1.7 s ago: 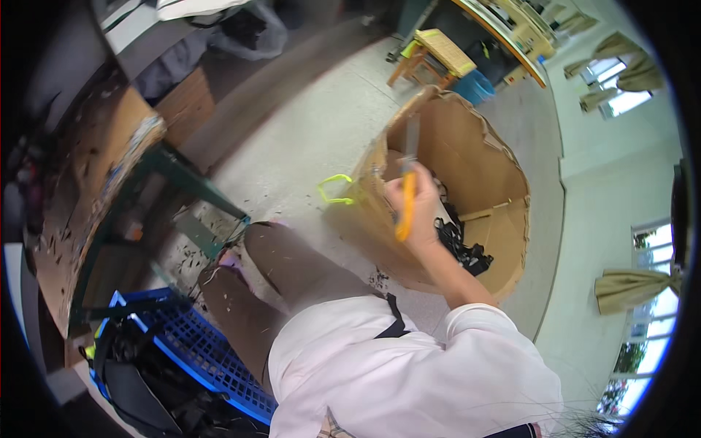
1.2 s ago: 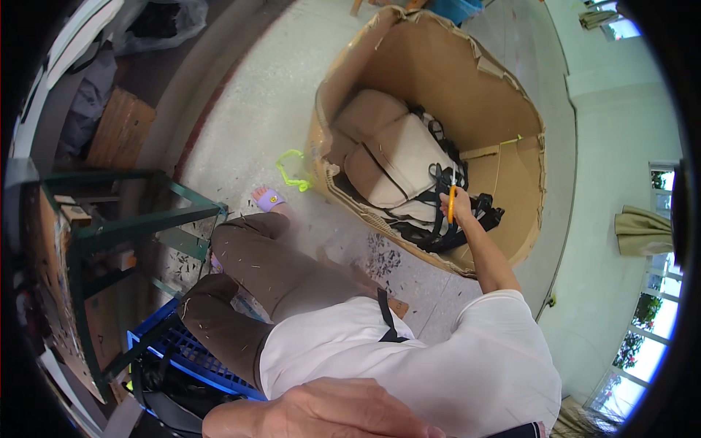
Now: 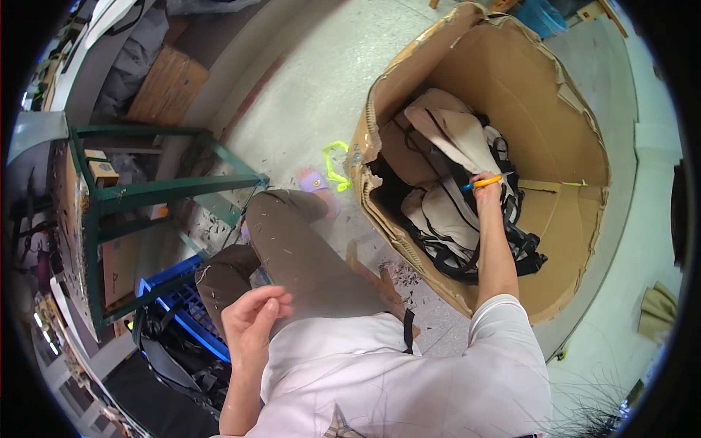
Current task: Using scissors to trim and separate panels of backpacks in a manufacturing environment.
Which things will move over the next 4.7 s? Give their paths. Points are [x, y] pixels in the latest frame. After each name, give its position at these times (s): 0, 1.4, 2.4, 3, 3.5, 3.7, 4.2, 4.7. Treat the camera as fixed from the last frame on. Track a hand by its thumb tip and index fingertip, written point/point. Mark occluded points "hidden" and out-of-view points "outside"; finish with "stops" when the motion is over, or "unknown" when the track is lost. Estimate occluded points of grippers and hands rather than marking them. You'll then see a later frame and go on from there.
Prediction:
orange and blue handled scissors: [491, 181] [486, 330] [245, 313] [195, 324] [182, 320] [198, 310] [140, 281] [91, 260]
beige backpack with black back and straps: [455, 140] [181, 166] [192, 328] [188, 336] [185, 341] [178, 341] [150, 328] [125, 300]
left hand: [272, 303]/[279, 292] [66, 354]/[51, 333] [108, 332]/[106, 320] [113, 351]/[111, 339] [116, 355]/[115, 346] [116, 355]/[115, 347] [96, 352]/[96, 351] [61, 322]/[61, 317]
right hand: [480, 173]/[487, 172] [431, 334]/[492, 299] [247, 342]/[223, 293] [205, 347]/[183, 311] [201, 349]/[168, 303] [209, 341]/[182, 288] [153, 309]/[136, 273] [103, 290]/[95, 259]

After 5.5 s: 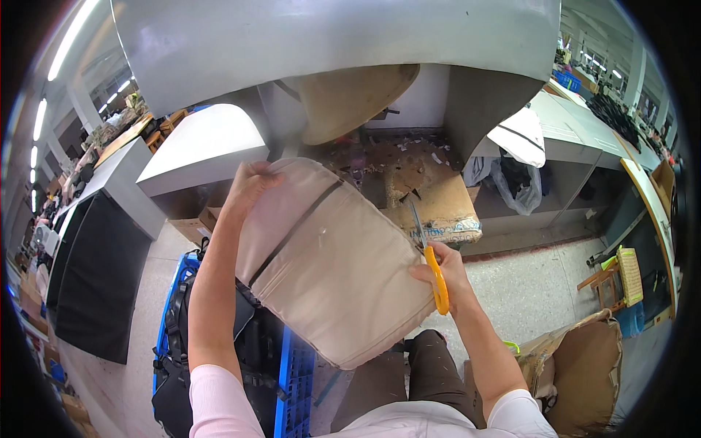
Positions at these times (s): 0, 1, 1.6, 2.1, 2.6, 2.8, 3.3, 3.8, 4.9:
orange and blue handled scissors: [429, 253] [434, 299] [433, 304] [439, 305] [440, 302] [441, 303] [433, 293] [487, 281] [498, 346]
beige backpack with black back and straps: [334, 265] [356, 308] [369, 320] [371, 321] [372, 321] [376, 322] [381, 322] [397, 302] [410, 356]
left hand: [281, 178]/[283, 176] [334, 276]/[329, 267] [348, 298]/[343, 287] [354, 303]/[347, 289] [359, 304]/[354, 289] [367, 307]/[361, 292] [380, 301]/[378, 283] [334, 311]/[337, 298] [375, 345]/[380, 329]
right hand: [410, 271]/[416, 250] [417, 328]/[430, 280] [418, 339]/[425, 282] [429, 325]/[432, 291] [428, 324]/[434, 291] [430, 319]/[434, 288] [416, 318]/[413, 281] [463, 305]/[463, 269] [486, 386]/[491, 333]

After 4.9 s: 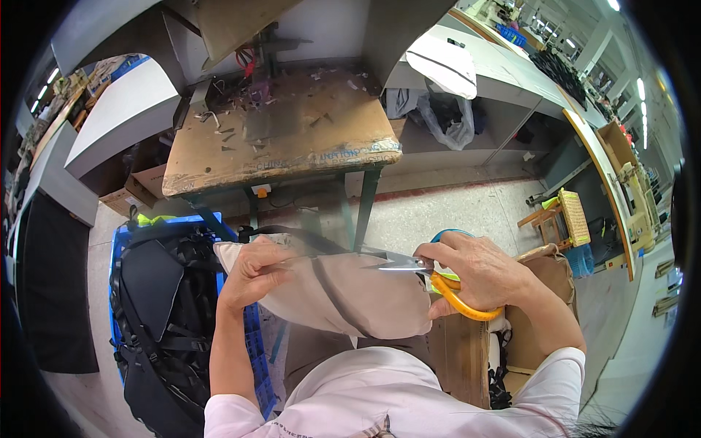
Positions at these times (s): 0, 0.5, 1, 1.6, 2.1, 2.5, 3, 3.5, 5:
orange and blue handled scissors: [434, 273] [436, 273] [435, 281] [446, 277] [419, 272] [434, 276] [437, 273] [433, 275] [416, 216]
beige backpack with black back and straps: [334, 289] [338, 293] [336, 296] [336, 298] [339, 297] [354, 289] [356, 293] [348, 293] [275, 299]
left hand: [296, 281]/[299, 262] [298, 288]/[299, 267] [303, 292]/[307, 276] [312, 291]/[316, 279] [266, 275]/[259, 245] [282, 269]/[278, 251] [283, 273]/[279, 254] [281, 275]/[277, 257] [194, 338]/[175, 328]
right hand: [427, 319]/[424, 258] [428, 312]/[432, 265] [429, 312]/[431, 272] [431, 309]/[434, 271] [412, 295]/[400, 267] [426, 304]/[424, 263] [434, 305]/[434, 264] [432, 289]/[432, 265] [391, 231]/[404, 196]

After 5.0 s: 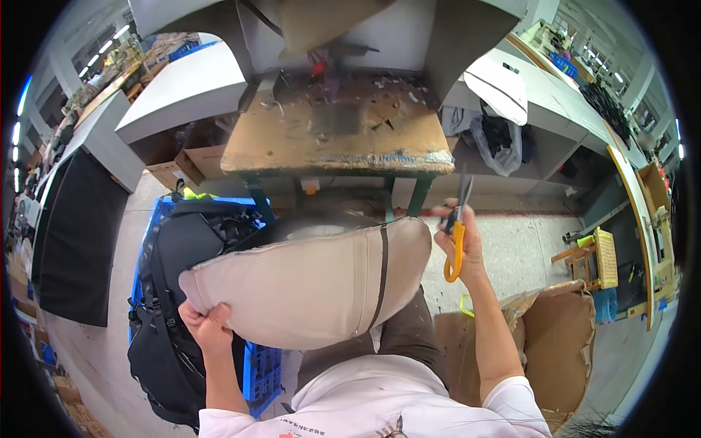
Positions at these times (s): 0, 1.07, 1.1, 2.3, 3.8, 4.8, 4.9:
orange and blue handled scissors: [457, 227] [386, 138] [386, 136] [408, 149] [387, 270] [384, 227] [382, 210]
beige backpack with black back and straps: [312, 285] [282, 188] [282, 186] [293, 183] [339, 302] [287, 227] [289, 220]
left hand: [224, 307]/[207, 294] [199, 134]/[201, 129] [199, 133]/[201, 128] [222, 117]/[224, 113] [393, 373]/[398, 352] [218, 189]/[215, 183] [218, 170]/[216, 166]
right hand: [432, 238]/[448, 206] [361, 155]/[370, 136] [360, 153]/[370, 134] [382, 160]/[393, 146] [383, 303]/[385, 269] [365, 256]/[374, 223] [362, 238]/[371, 208]

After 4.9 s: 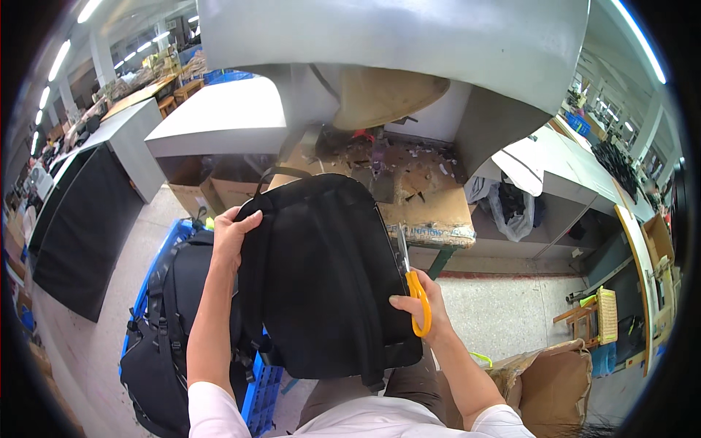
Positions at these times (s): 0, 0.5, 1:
orange and blue handled scissors: [411, 277] [402, 258] [399, 266]
beige backpack with black back and straps: [325, 276] [321, 256] [319, 256]
left hand: [261, 215]/[258, 210] [268, 188]/[265, 186] [274, 184]/[270, 181]
right hand: [391, 301]/[401, 273] [384, 278]/[393, 258] [377, 287]/[390, 263]

